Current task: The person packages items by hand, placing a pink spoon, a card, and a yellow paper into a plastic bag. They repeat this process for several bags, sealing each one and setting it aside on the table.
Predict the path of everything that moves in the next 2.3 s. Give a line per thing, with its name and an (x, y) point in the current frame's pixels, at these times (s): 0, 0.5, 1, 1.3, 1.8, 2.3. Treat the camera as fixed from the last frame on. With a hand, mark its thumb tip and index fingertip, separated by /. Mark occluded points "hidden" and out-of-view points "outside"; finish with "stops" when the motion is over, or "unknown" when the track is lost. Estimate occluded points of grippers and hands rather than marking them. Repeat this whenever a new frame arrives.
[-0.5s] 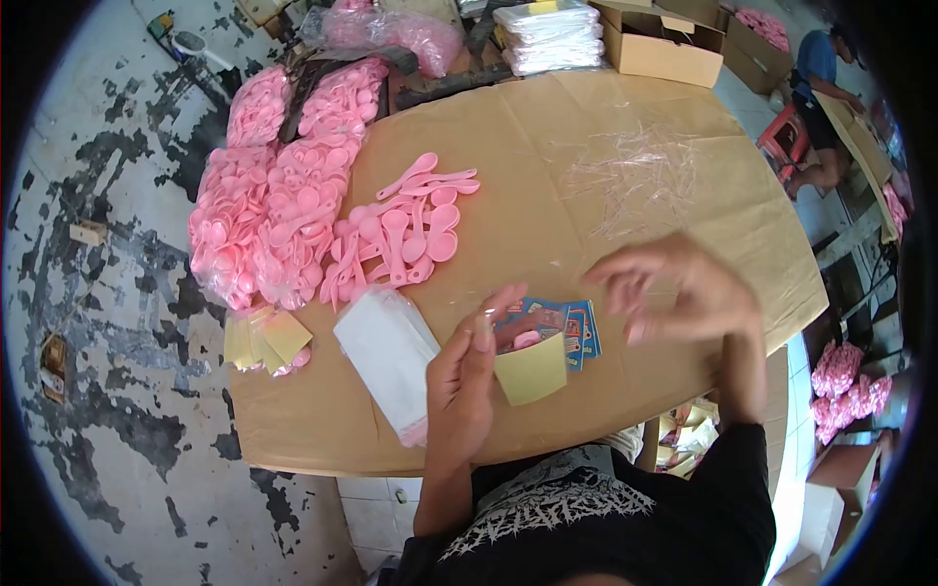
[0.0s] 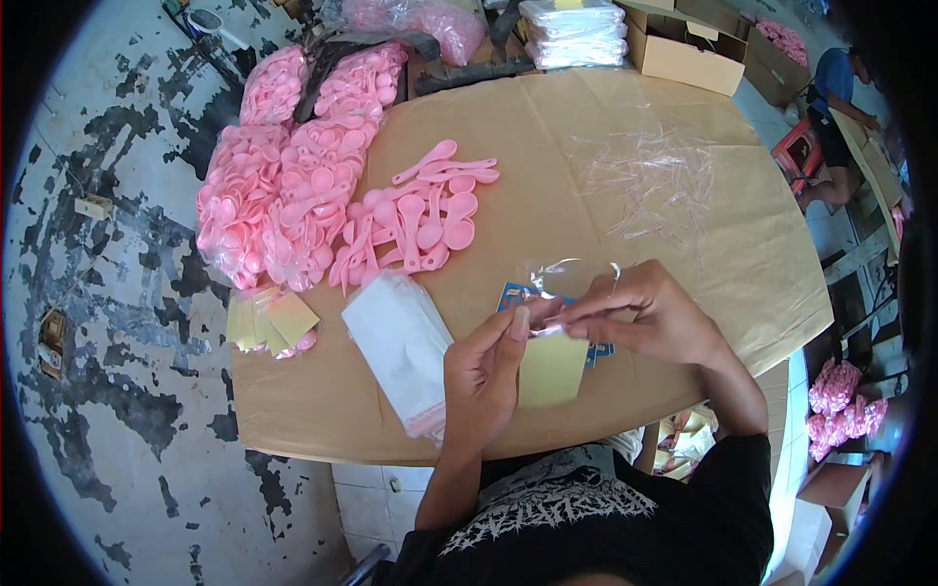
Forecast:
clear plastic packet with yellow paper and pink spoon: (551, 360) (570, 349) (575, 353) (548, 361) (268, 328) (274, 331)
left hand: (528, 323)/(542, 295) (550, 333)/(563, 314) (557, 343)/(554, 342) (533, 366)/(505, 350) (274, 320)/(257, 300) (337, 358)/(328, 333)
right hand: (583, 336)/(563, 321) (614, 310)/(586, 318) (626, 300)/(602, 307) (604, 324)/(587, 302) (490, 332)/(487, 316) (412, 341)/(435, 323)

